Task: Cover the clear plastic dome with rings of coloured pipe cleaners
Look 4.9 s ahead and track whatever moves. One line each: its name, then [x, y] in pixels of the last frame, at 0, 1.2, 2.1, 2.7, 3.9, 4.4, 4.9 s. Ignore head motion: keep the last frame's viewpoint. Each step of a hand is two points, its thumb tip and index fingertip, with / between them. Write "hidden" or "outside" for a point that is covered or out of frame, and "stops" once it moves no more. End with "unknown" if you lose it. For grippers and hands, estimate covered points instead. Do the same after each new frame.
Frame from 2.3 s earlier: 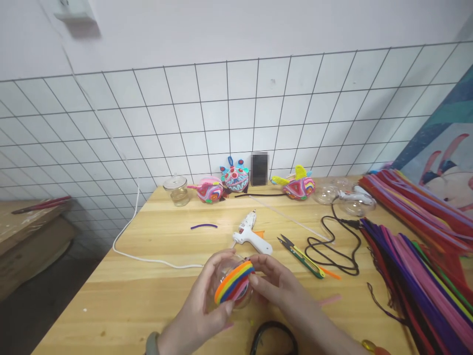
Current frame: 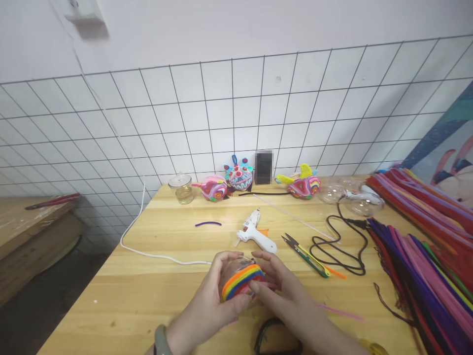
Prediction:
long pink pipe cleaner: [321, 307] [317, 303] [322, 304] [278, 254] [272, 250] stops
left hand: [249, 295]/[242, 260] [247, 290]/[244, 261] [247, 287]/[248, 257] [234, 262]/[236, 255] [238, 266]/[239, 262] stops
right hand: [249, 278]/[249, 258] [250, 282]/[243, 259] [249, 284]/[245, 261] [253, 296]/[238, 281] [241, 324]/[225, 300] [241, 326]/[223, 300] [241, 320]/[223, 300]

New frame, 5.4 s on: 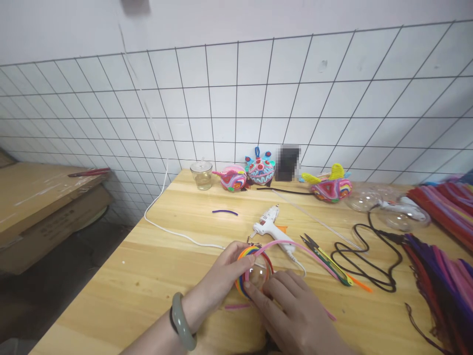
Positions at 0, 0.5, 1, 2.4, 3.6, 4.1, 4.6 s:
clear plastic dome with rainbow rings: [254, 270] [254, 270] [254, 269] [254, 269] [253, 269] [253, 268] [249, 261]
long pink pipe cleaner: [295, 245] [295, 244] [295, 244] [296, 244] [296, 243] [292, 243] [283, 238]
left hand: [260, 256]/[258, 254] [259, 257]/[258, 253] [258, 255]/[257, 252] [260, 255]/[259, 254] [259, 252]/[256, 254] [257, 249]/[254, 253] [245, 239]/[247, 250]

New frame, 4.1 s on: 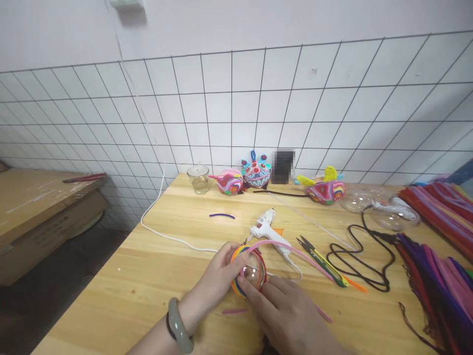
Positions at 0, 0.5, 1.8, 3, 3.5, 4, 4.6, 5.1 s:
clear plastic dome with rainbow rings: [248, 271] [245, 264] [242, 259] [244, 266] [247, 264] stops
long pink pipe cleaner: [287, 246] [278, 240] [253, 220] [255, 226] [255, 231] [256, 231] [251, 228] [253, 228]
left hand: [253, 252]/[250, 256] [241, 242]/[243, 253] [240, 241]/[238, 245] [248, 247]/[242, 251] [246, 247]/[246, 249] [252, 258]/[244, 247] [248, 249]/[241, 245] [249, 250]/[246, 249]
right hand: [256, 302]/[237, 280] [261, 302]/[244, 285] [256, 299]/[236, 279] [258, 292]/[238, 274] [262, 294]/[240, 274] [265, 295]/[243, 277] [262, 295]/[244, 271] [264, 291]/[245, 267]

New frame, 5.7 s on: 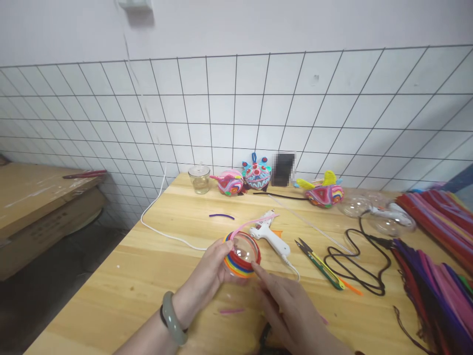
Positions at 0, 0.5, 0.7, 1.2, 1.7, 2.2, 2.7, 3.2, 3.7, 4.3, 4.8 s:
clear plastic dome with rainbow rings: [242, 254] [239, 253] [241, 256] [247, 278] [257, 304] [251, 277] [252, 278] [248, 272] [235, 254] [225, 239] [228, 244]
long pink pipe cleaner: [248, 223] [246, 221] [251, 222] [279, 241] [324, 278] [296, 257] [324, 259] [293, 273] [275, 245] [221, 204] [228, 202]
left hand: [236, 240]/[245, 246] [232, 237]/[243, 240] [233, 241]/[245, 239] [237, 261]/[252, 254] [247, 291]/[262, 269] [255, 304]/[258, 252] [261, 307]/[261, 260] [253, 297]/[254, 259] [243, 270]/[241, 239] [217, 235]/[218, 213] [217, 238]/[223, 220]
right hand: [265, 295]/[250, 264] [266, 299]/[251, 270] [271, 301]/[255, 274] [277, 273]/[269, 258] [293, 276]/[275, 260] [284, 287]/[277, 277] [272, 287]/[265, 288] [281, 283]/[271, 283] [287, 289]/[273, 278] [288, 249]/[286, 239] [283, 241]/[281, 233]

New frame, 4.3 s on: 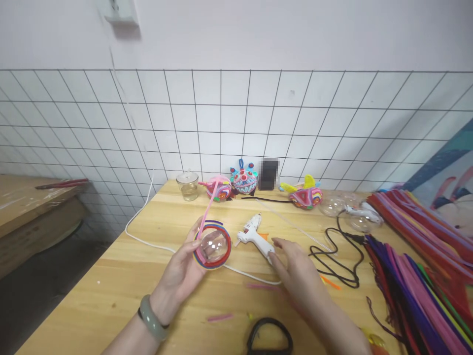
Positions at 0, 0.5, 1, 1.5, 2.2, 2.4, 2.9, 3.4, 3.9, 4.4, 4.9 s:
clear plastic dome with rainbow rings: [212, 245] [215, 249] [216, 248] [214, 247] [226, 264] [229, 268] [227, 267] [238, 282] [236, 275] [224, 256] [224, 257]
long pink pipe cleaner: [208, 210] [214, 208] [222, 211] [221, 209] [259, 248] [273, 241] [248, 235] [250, 260] [254, 237] [231, 207] [239, 206]
white hot glue gun: [253, 234] [256, 232] [296, 229] [285, 251] [293, 269] [269, 274] [293, 253] [290, 254] [301, 265] [270, 265] [266, 263]
left hand: [203, 241]/[205, 219] [204, 244]/[210, 226] [210, 245]/[208, 221] [210, 243]/[210, 227] [231, 278]/[238, 248] [231, 284]/[243, 253] [235, 271]/[235, 245] [242, 278]/[246, 255] [234, 268]/[238, 255] [218, 249]/[221, 237] [220, 252]/[222, 240]
right hand: [273, 251]/[272, 242] [269, 243]/[267, 236] [288, 245]/[289, 249] [280, 268]/[269, 276] [275, 286]/[267, 261] [264, 276]/[253, 261] [275, 268]/[262, 261] [279, 266]/[261, 268] [284, 283]/[270, 285] [268, 285]/[255, 277] [266, 281]/[260, 289]

